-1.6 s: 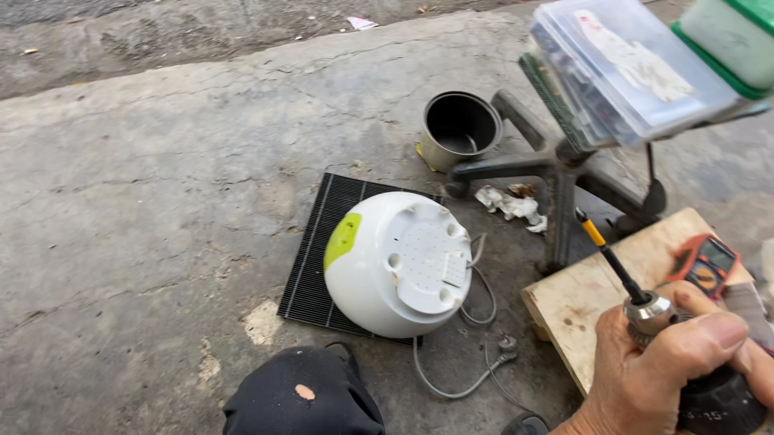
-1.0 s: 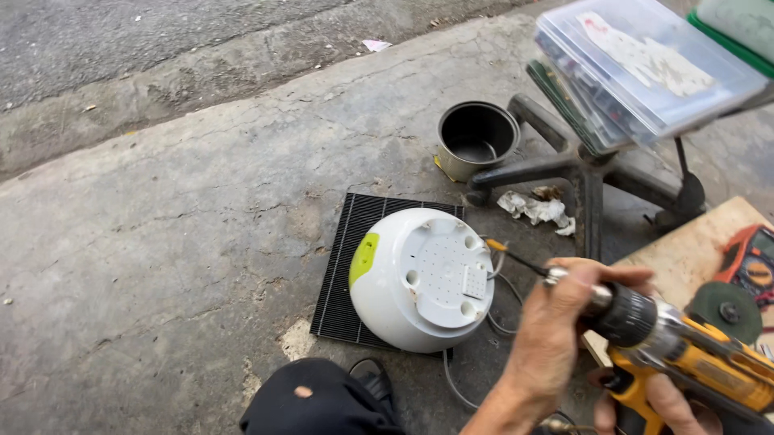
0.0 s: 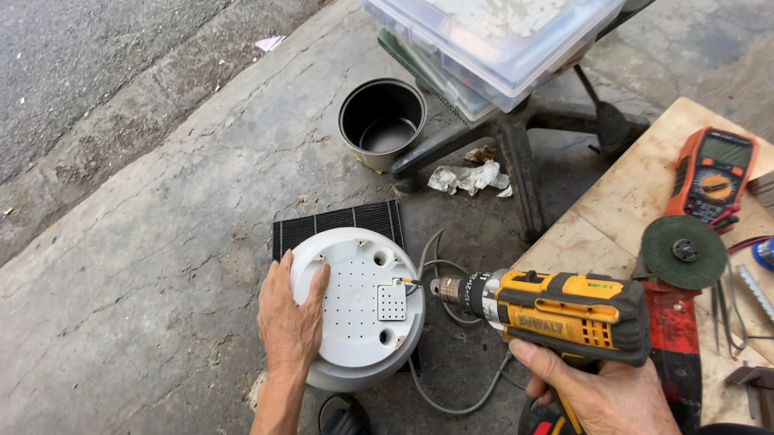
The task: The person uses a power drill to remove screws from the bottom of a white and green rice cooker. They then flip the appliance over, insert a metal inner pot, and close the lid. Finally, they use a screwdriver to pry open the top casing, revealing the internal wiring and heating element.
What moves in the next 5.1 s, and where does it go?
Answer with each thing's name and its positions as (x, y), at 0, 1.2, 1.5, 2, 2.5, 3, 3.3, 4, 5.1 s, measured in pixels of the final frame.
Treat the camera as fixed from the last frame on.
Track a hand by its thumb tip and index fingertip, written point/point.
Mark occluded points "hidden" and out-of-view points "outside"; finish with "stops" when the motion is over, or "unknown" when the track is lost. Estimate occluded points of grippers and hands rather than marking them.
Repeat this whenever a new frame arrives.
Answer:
yellow and black cordless drill: (559, 317) (529, 330) (500, 326) (474, 322) (456, 324) (438, 344) (437, 302) (447, 299) (448, 300)
white and green rice cooker: (356, 307) (355, 326) stops
left hand: (323, 270)/(287, 253) (314, 289)/(293, 261) (307, 296)/(291, 269) (284, 294)/(290, 271) (284, 295)/(292, 270) (286, 296)/(292, 271) (288, 294)/(294, 270) (297, 288)/(302, 265) (295, 290)/(298, 266)
right hand: (520, 342)/(522, 343) (492, 363)/(497, 329) (470, 363)/(474, 325) (452, 359)/(454, 327) (442, 358)/(448, 340) (462, 364)/(437, 327) (421, 346)/(423, 302) (449, 347)/(455, 355) (441, 345)/(447, 349)

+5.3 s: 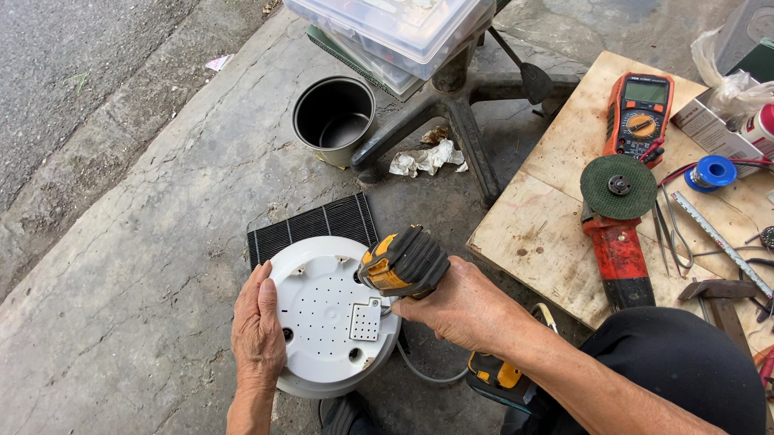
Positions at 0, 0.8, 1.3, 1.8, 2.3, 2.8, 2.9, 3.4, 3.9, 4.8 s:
yellow and black cordless drill: (403, 263) (400, 263) (402, 265) (400, 264) (402, 273) (406, 273) (407, 272) (412, 268) (409, 279) (416, 280)
right hand: (399, 305)/(410, 307) (392, 304)/(401, 297) (395, 299)/(422, 304) (403, 296)/(422, 305) (391, 307)/(388, 277) (394, 309)/(394, 278) (395, 310)/(397, 278) (395, 307)/(399, 310) (399, 318)/(405, 326) (402, 317)/(398, 286)

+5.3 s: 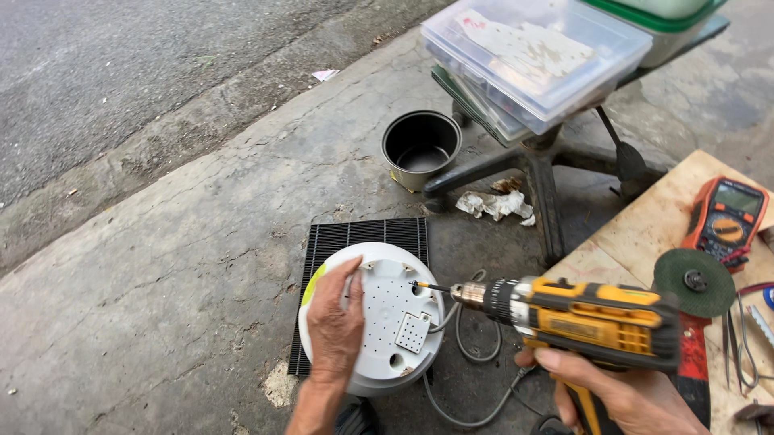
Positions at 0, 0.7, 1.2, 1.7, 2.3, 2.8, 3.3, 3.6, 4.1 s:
yellow and black cordless drill: (587, 324) (605, 357) hidden hidden outside outside outside (524, 386) (411, 341)
small metal screw: (412, 284) (392, 297) (401, 301) (483, 288) (552, 294) (643, 296) (636, 316) (632, 330) (632, 330)
left hand: (359, 280)/(358, 260) (371, 305)/(394, 290) (395, 301)/(407, 288) (468, 277)/(480, 287) (539, 286)/(548, 301) (629, 295)/(627, 303) (519, 346)/(531, 341) (283, 332)/(279, 313) (307, 329)/(297, 303)
right hand: (540, 352)/(522, 363) (659, 373)/(624, 373) unknown

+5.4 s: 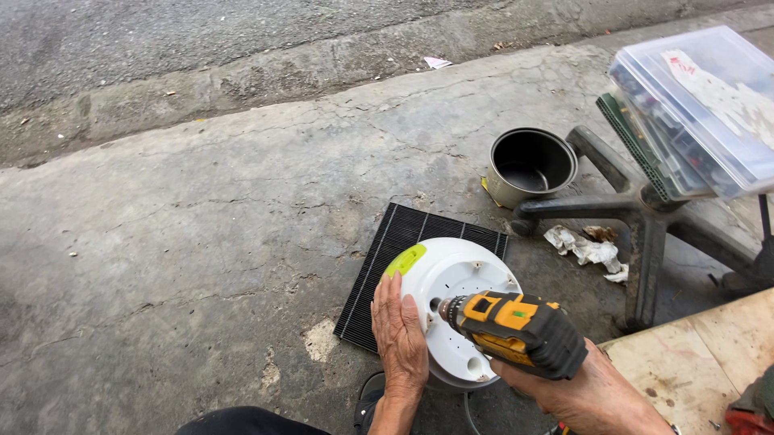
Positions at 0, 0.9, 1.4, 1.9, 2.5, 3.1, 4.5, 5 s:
yellow and black cordless drill: (514, 331) (507, 331) (582, 361) (560, 341) (525, 329) (516, 340) (646, 429) (572, 430)
left hand: (405, 302)/(395, 275) (405, 304)/(394, 275) (404, 303)/(391, 275) (400, 305)/(387, 278) (400, 306)/(386, 279) (400, 308)/(387, 279) (412, 301)/(392, 273) (439, 301)/(407, 269)
right hand: (494, 363)/(489, 336) (486, 369)/(480, 343) (530, 391)/(522, 368) (528, 378)/(526, 378) (509, 364)/(491, 340) (506, 369)/(492, 317) outside/(568, 424) outside/(543, 410)

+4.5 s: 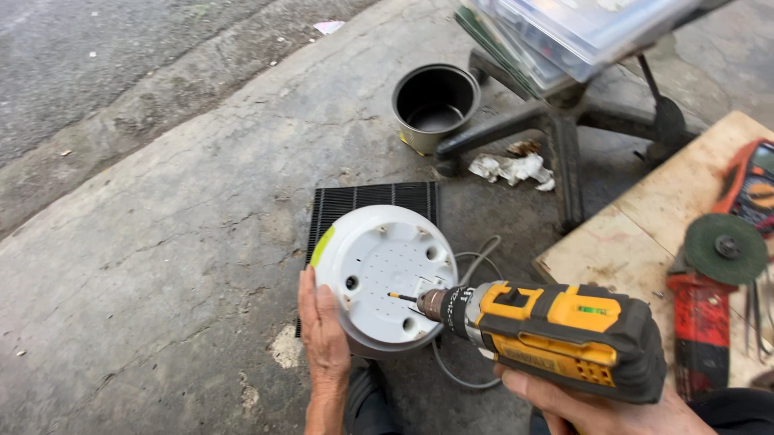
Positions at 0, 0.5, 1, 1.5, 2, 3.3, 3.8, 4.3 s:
yellow and black cordless drill: (556, 338) (501, 360) (484, 355) (463, 358) (470, 354) (483, 362) (609, 408) outside
left hand: (320, 292)/(305, 268) (349, 281)/(313, 260) (351, 280)/(314, 260) (351, 283)/(314, 261) (351, 281)/(314, 260) (352, 281)/(315, 259) (387, 317)/(382, 294) (520, 285)/(530, 287)
right hand: (498, 382)/(491, 358) (479, 397)/(468, 353) (462, 389)/(453, 351) (467, 389)/(445, 331) (454, 377)/(451, 337) (464, 400)/(469, 324) unknown

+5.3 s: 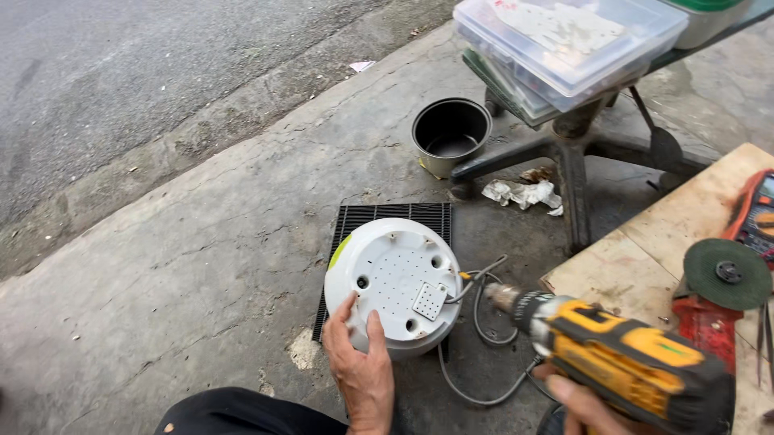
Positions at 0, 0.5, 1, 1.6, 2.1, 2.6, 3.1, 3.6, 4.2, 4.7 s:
yellow and black cordless drill: (623, 362) hidden hidden (373, 394) stops
white and green rice cooker: (393, 286) (383, 292) (387, 291) (391, 295) (398, 293) (413, 300) (381, 274) (384, 281) (401, 261) (400, 260)
small metal screw: (585, 352) (619, 376) stops
left hand: (376, 320)/(357, 302) (350, 295)/(326, 282) (314, 299)/(318, 284) (310, 265)/(326, 254) (317, 269)/(329, 254) (316, 283)/(348, 289) (297, 285)/(314, 287) (314, 276)/(324, 282) (339, 239)/(343, 257) (338, 235)/(343, 254)

